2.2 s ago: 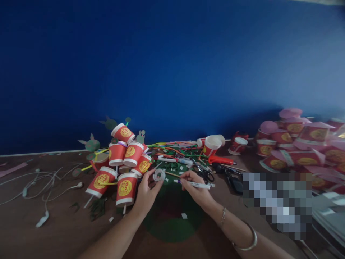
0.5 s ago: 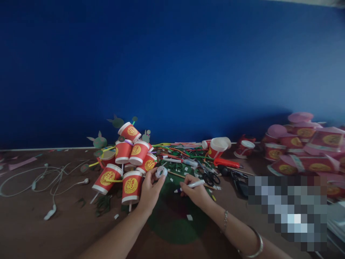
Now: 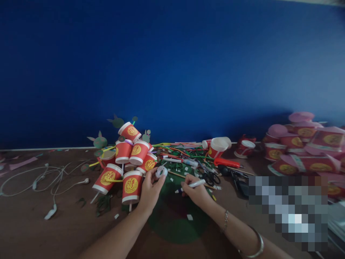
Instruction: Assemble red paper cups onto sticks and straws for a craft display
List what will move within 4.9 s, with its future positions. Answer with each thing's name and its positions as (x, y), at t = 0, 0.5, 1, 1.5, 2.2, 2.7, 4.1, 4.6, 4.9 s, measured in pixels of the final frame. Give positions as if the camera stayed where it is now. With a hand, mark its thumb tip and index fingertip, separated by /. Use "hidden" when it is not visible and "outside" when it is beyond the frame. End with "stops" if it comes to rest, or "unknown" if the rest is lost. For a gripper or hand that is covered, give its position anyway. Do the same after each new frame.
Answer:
left hand: (164, 175)/(160, 169) (164, 175)/(160, 169) (164, 175)/(160, 169) (163, 174)/(159, 169) (160, 172)/(156, 167) (156, 170)/(153, 166) stops

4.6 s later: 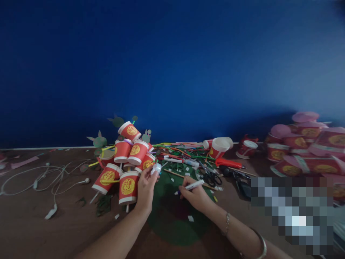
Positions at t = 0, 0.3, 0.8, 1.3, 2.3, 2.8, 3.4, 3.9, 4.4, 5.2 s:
white marker pen: (190, 187) (190, 187) (190, 187) (190, 187) (189, 187) (189, 187) (190, 187) (190, 187) (196, 180) (190, 186)
right hand: (180, 188)/(184, 191) (179, 188)/(184, 191) (179, 188)/(185, 192) (179, 188)/(184, 192) (178, 188)/(183, 192) (178, 189)/(183, 192) (179, 189)/(184, 192) (179, 189)/(184, 193) (185, 179)/(189, 184) (179, 187)/(184, 191)

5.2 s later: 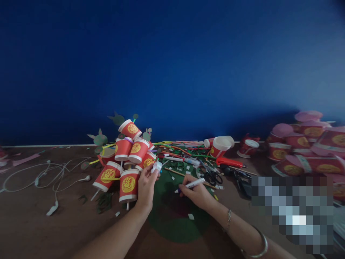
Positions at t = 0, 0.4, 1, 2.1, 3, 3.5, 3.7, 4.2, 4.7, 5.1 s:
white marker pen: (191, 185) (191, 186) (185, 200) (186, 189) (186, 191) (187, 191) (187, 189) stops
right hand: (180, 186)/(184, 189) (179, 187)/(185, 190) (178, 198)/(172, 191) (176, 188)/(180, 193) (175, 191)/(178, 195) (177, 192)/(180, 195) (177, 187)/(181, 193) (177, 188)/(180, 194) (178, 190)/(181, 194) (176, 185)/(177, 190)

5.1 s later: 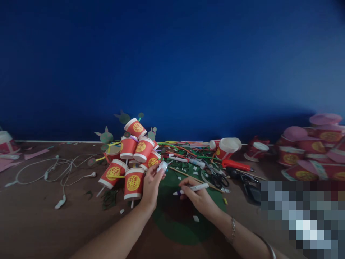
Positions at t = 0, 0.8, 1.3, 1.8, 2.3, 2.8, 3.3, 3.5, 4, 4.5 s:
white marker pen: (192, 189) (194, 189) (192, 191) (192, 190) (192, 191) (191, 191) (191, 191) (191, 191) (195, 185) (203, 195)
right hand: (181, 186)/(182, 191) (181, 192)/(185, 194) (180, 193)/(184, 196) (180, 192)/(184, 196) (180, 192)/(184, 196) (180, 193)/(183, 196) (179, 193)/(182, 196) (179, 193)/(182, 196) (184, 185)/(187, 190) (187, 182)/(182, 182)

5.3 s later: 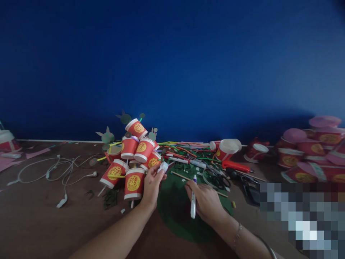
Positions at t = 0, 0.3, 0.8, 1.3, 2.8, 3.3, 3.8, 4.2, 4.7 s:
white marker pen: (194, 199) (206, 191) (183, 182) (182, 186) (182, 187) (183, 187) (181, 188) (180, 188) (186, 181)
right hand: (187, 187)/(186, 188) (188, 180)/(182, 186) (169, 181)/(174, 186) (169, 185)/(174, 189) (171, 187)/(174, 190) (172, 189)/(176, 190) (172, 191)/(175, 191) (169, 189)/(173, 192) (172, 177)/(175, 184)

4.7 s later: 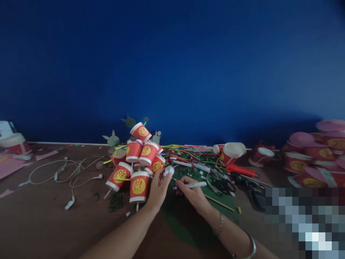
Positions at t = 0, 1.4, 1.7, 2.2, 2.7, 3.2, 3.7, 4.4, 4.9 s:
right hand: (176, 181)/(179, 188) (177, 186)/(182, 191) (179, 186)/(183, 190) (181, 190)/(185, 192) (177, 189)/(182, 192) (179, 183)/(185, 188) (176, 192)/(183, 197) stops

